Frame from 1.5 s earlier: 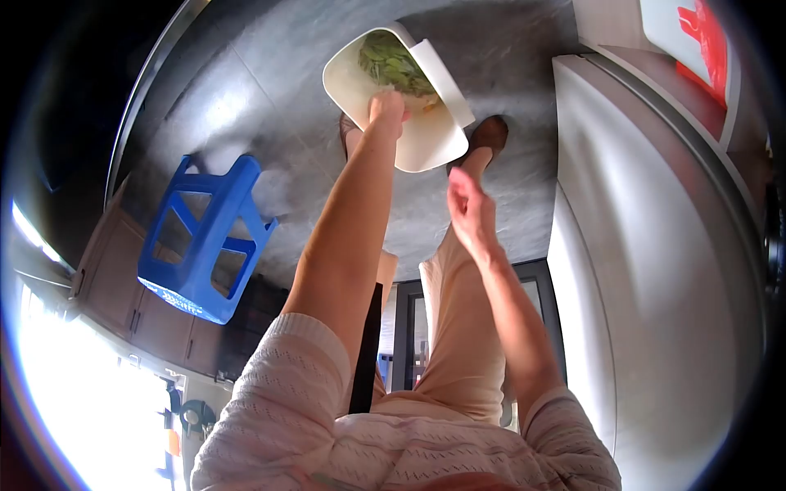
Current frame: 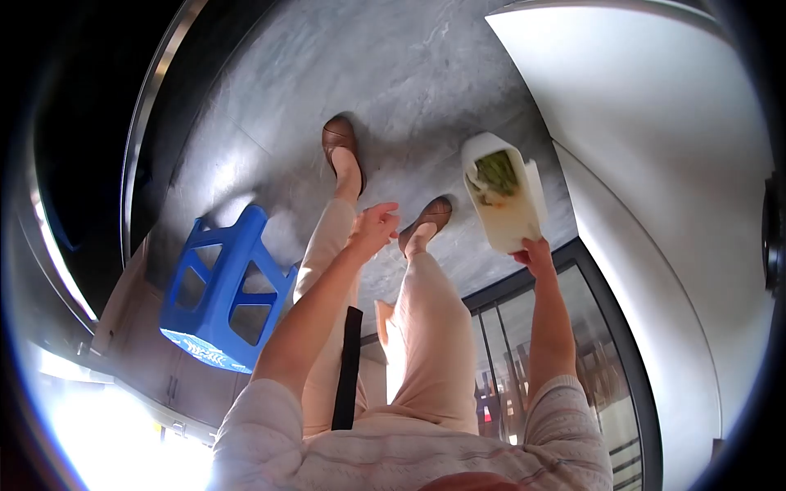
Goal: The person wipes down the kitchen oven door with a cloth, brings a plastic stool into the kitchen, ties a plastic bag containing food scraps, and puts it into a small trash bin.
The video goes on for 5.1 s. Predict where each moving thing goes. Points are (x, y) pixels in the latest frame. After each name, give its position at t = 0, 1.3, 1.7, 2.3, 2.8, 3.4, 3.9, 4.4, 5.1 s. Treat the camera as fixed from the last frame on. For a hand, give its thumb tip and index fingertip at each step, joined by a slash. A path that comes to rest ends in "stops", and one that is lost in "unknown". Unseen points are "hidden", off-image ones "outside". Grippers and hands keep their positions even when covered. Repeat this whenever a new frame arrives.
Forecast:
small white trash bin: (502, 193) (514, 227) stops
blue plastic stool: (227, 291) (227, 291) (227, 291) (225, 298) (223, 263) (352, 77) (405, 74) (419, 127) (403, 119)
left hand: (398, 219)/(396, 207) (226, 297)/(232, 286) (244, 354)/(246, 347) (210, 311)/(203, 302) (248, 273)/(239, 257) (536, 163)/(528, 139) (289, 189)/(251, 170) (337, 297)/(307, 252) unknown
right hand: (524, 241)/(521, 231) (540, 314)/(541, 274) (518, 317)/(515, 289) (460, 371)/(463, 358) (479, 389)/(480, 373) (507, 399)/(506, 385) (493, 429)/(491, 419) (448, 459)/(447, 450) unknown

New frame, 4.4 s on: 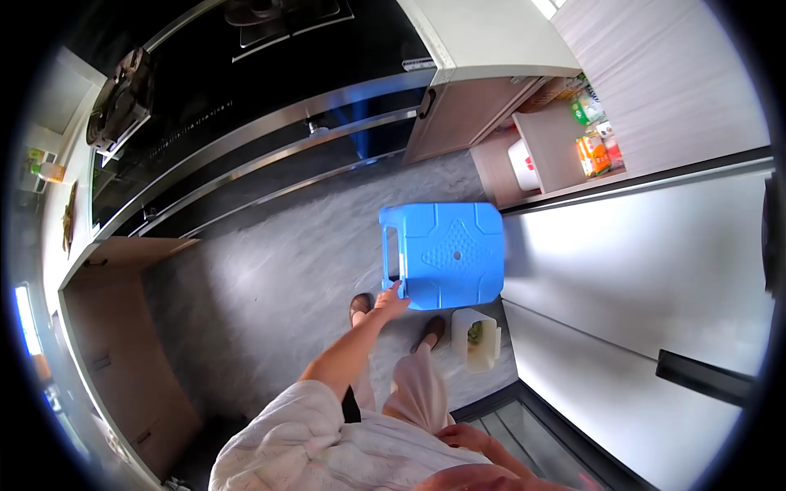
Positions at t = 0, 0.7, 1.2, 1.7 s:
left hand: (409, 293)/(398, 276) (317, 118)/(318, 67) (310, 119)/(322, 65) (327, 95)/(347, 51)
right hand: (439, 440)/(435, 439) (580, 367)/(577, 356) (579, 321)/(586, 299) (585, 239)/(580, 219)

